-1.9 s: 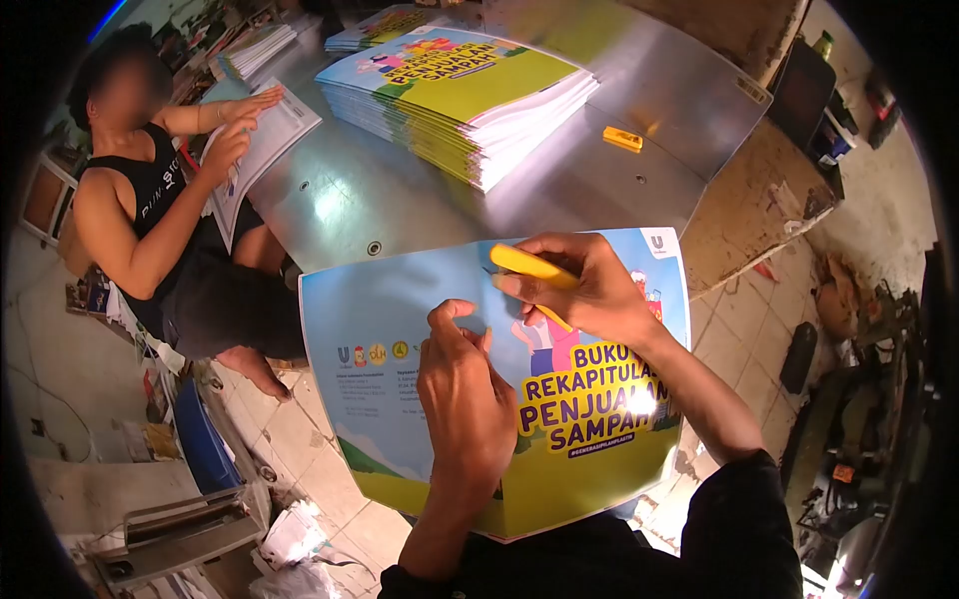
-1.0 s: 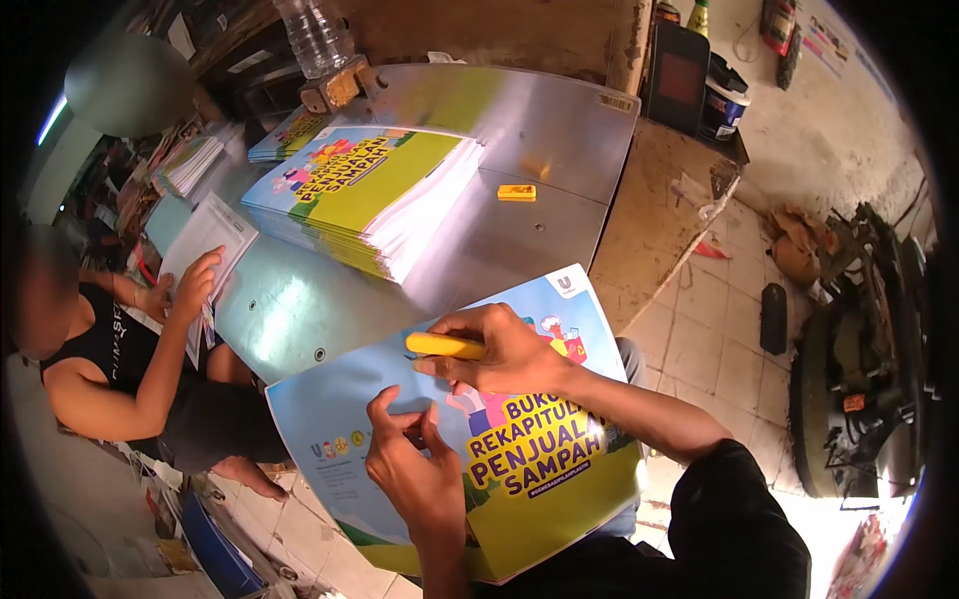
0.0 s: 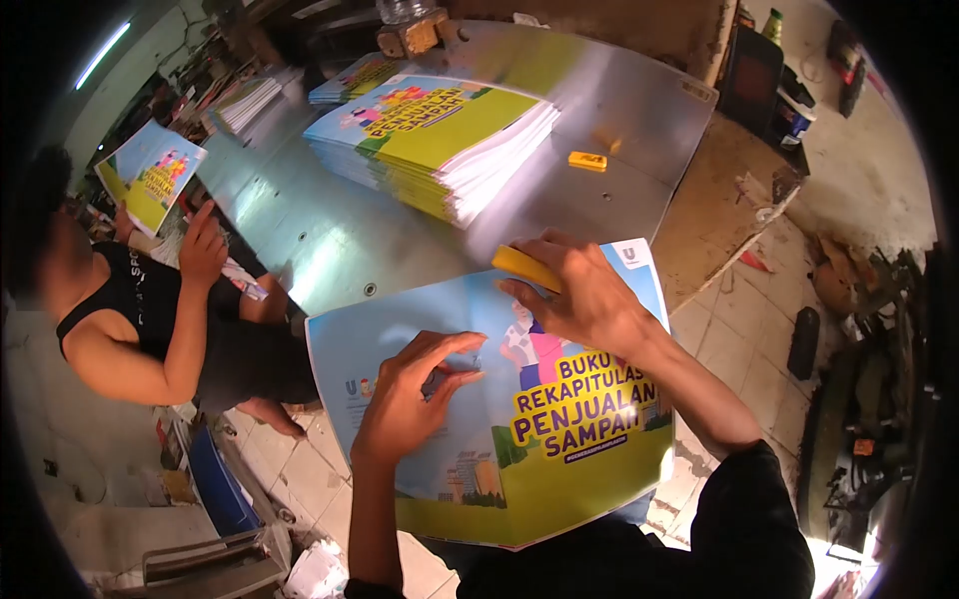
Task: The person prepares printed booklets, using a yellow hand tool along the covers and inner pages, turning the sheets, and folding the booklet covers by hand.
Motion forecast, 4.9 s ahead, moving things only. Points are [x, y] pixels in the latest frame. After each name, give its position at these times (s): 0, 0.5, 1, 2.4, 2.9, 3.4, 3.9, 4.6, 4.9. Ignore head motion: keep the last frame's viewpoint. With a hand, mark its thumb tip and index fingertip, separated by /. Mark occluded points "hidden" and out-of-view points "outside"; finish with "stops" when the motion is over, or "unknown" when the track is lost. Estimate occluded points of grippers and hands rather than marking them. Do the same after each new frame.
yellow stapler: [529, 270] [570, 283] [570, 283] [537, 280] [555, 285] [560, 270] [564, 423] [562, 396] [567, 404]
blue and green booklet: [496, 392] [512, 389] [513, 388] [514, 382] [487, 403] [486, 413] [469, 412] [490, 399] [461, 393]
left hand: [472, 377]/[475, 340] [477, 370]/[491, 340] [494, 372]/[489, 344] [473, 371]/[465, 333] [318, 405]/[294, 389] [343, 465]/[355, 449] [339, 433]/[355, 420] [526, 535]/[514, 509] [476, 496]/[470, 479]
right hand: [510, 289]/[513, 252] [733, 136]/[761, 113] [734, 126]/[765, 96] [524, 316]/[540, 260] [538, 302]/[535, 259] [538, 288]/[536, 252] [543, 446]/[507, 420] [521, 424]/[501, 392] [532, 433]/[496, 405]

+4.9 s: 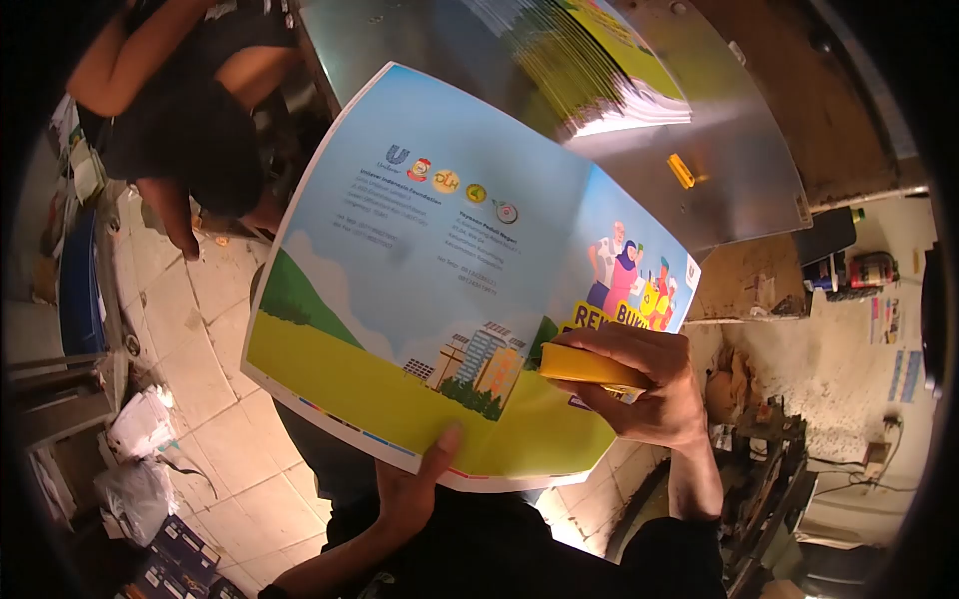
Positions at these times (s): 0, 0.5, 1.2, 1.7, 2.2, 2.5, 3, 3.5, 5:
yellow stapler: [590, 367] [602, 370] [586, 388] [598, 360] [667, 217] stops
blue and green booklet: [502, 299] [492, 299] [486, 313] [504, 302] [485, 297] [487, 302] [486, 300] [530, 304] hidden
left hand: [450, 432]/[440, 405] [500, 452]/[465, 404] [496, 448]/[489, 406] [479, 433]/[451, 398] [420, 418]/[381, 372] [419, 465]/[385, 421] [445, 468]/[428, 431] [512, 394]/[489, 347] unknown
right hand: [574, 386]/[567, 339] [580, 385]/[554, 342] [565, 391]/[546, 346] [581, 368]/[573, 328] [659, 230]/[672, 193] [523, 393]/[507, 369] [528, 372]/[519, 339] [508, 355]/[505, 332] unknown

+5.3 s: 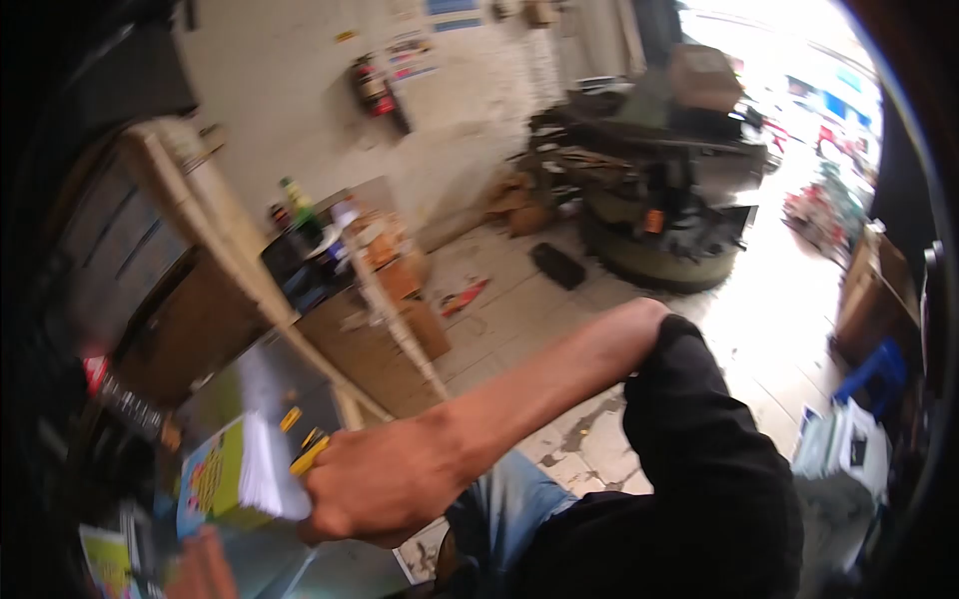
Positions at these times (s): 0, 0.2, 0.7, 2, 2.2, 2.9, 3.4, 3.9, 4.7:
blue and green booklet: hidden [307, 545] [187, 500] [221, 477] stops

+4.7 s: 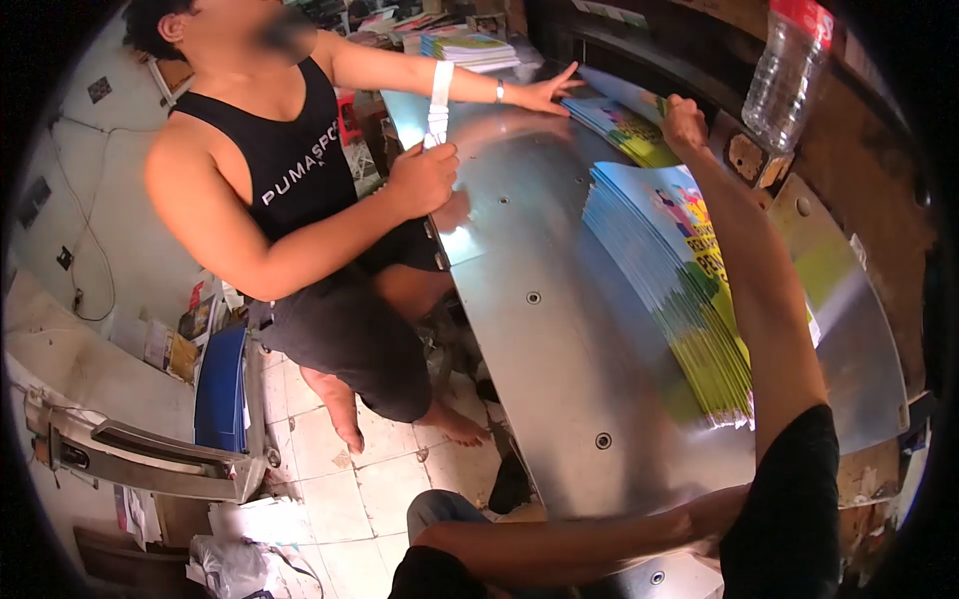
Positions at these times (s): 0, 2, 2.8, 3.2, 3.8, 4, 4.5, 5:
yellow stapler: [774, 461] [774, 461] [774, 461] [774, 461] [774, 461] [774, 461] [817, 429] [701, 557]
blue and green booklet with ledger pages: [626, 97] [559, 577] [640, 542] [675, 547] [558, 556] [585, 553] [604, 562] [619, 566]
blue and green booklet: hidden outside [652, 578] [741, 507] stops
left hand: [755, 533]/[776, 513] outside outside/[639, 563] outside/[650, 574] [400, 594]/[383, 552] [420, 559]/[389, 520] outside/[640, 570] outside/[668, 590]
right hand: [668, 114]/[668, 107] outside outside/[755, 579] outside outside/[626, 594] outside/[646, 590] [813, 449]/[814, 428] [690, 572]/[696, 550]

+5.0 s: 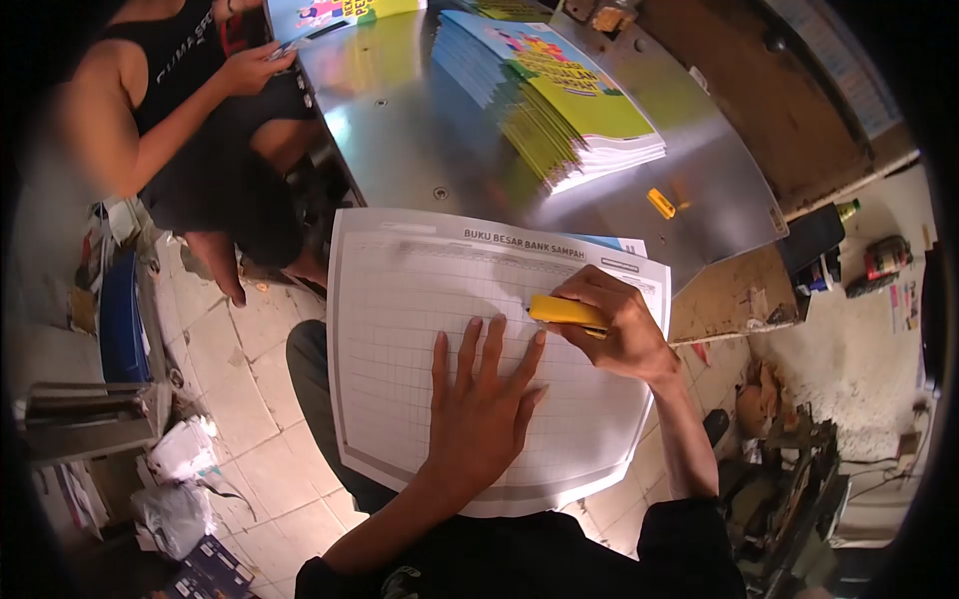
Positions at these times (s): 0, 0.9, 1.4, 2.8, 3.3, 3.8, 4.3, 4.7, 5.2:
yellow stapler: [569, 311] [562, 310] [558, 315] [576, 310] [564, 309] [566, 315] [567, 322] [566, 318] [557, 334]
blue and green booklet with ledger pages: [494, 356] [476, 349] [475, 352] [492, 354] [476, 346] [474, 335] stops
left hand: [537, 392]/[541, 342] [539, 397]/[541, 347] [541, 399]/[542, 348] [538, 397]/[544, 354] [537, 395]/[542, 350] [537, 399]/[543, 350] [540, 401]/[543, 351] [537, 401]/[540, 355] [533, 395]/[513, 377]
right hand: [559, 322]/[556, 288] [553, 323]/[543, 293] [557, 327]/[541, 297] [561, 324]/[559, 287] [559, 325]/[538, 291] [563, 326]/[539, 293] [567, 332]/[540, 299] [559, 340]/[544, 301] [553, 356]/[536, 314]

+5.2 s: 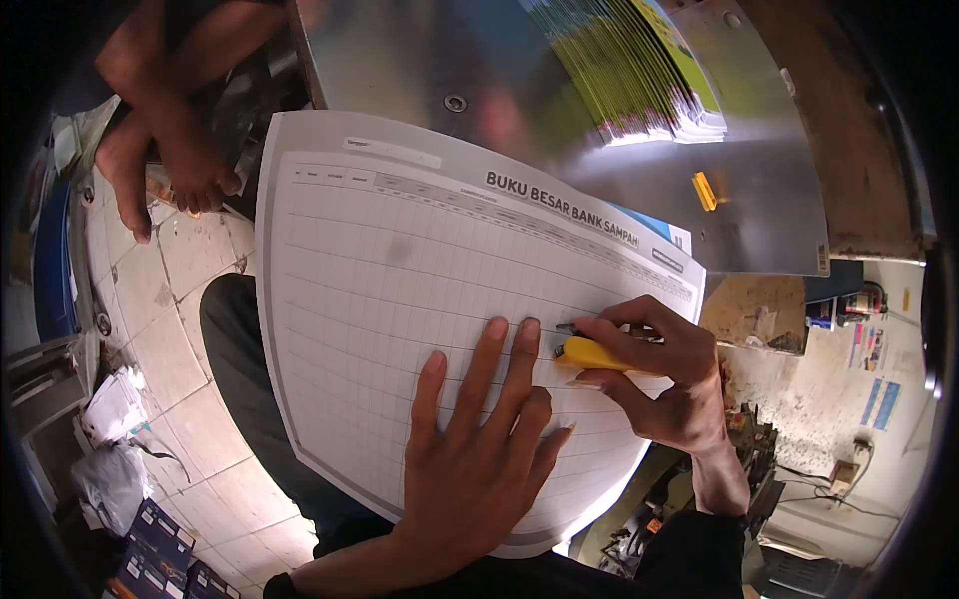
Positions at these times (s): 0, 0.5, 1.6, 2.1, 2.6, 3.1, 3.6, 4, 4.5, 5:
yellow stapler: [599, 353] [597, 355] [618, 311] [617, 316] [619, 318] [621, 307] [623, 304] [654, 284] [681, 375] [666, 364]
blue and green booklet with ledger pages: [472, 329] [485, 336] [495, 350] [498, 348] [496, 354] [498, 353] [500, 352] [528, 368] [588, 331] [535, 338]
left hand: [554, 434]/[529, 407] [561, 432]/[530, 403] [557, 434]/[531, 398] [559, 433]/[530, 398] [556, 434]/[531, 399] [558, 433]/[528, 400] [546, 437]/[529, 406] [545, 433]/[534, 411] [560, 359]/[546, 333] [534, 472]/[547, 370]
right hand: [588, 382]/[583, 325] [586, 389]/[582, 337] [596, 327]/[593, 300] [592, 334]/[594, 309] [592, 337]/[599, 316] [594, 324]/[594, 295] [604, 301]/[603, 295] [639, 286]/[630, 261] [652, 408]/[656, 364] [644, 380]/[638, 336]

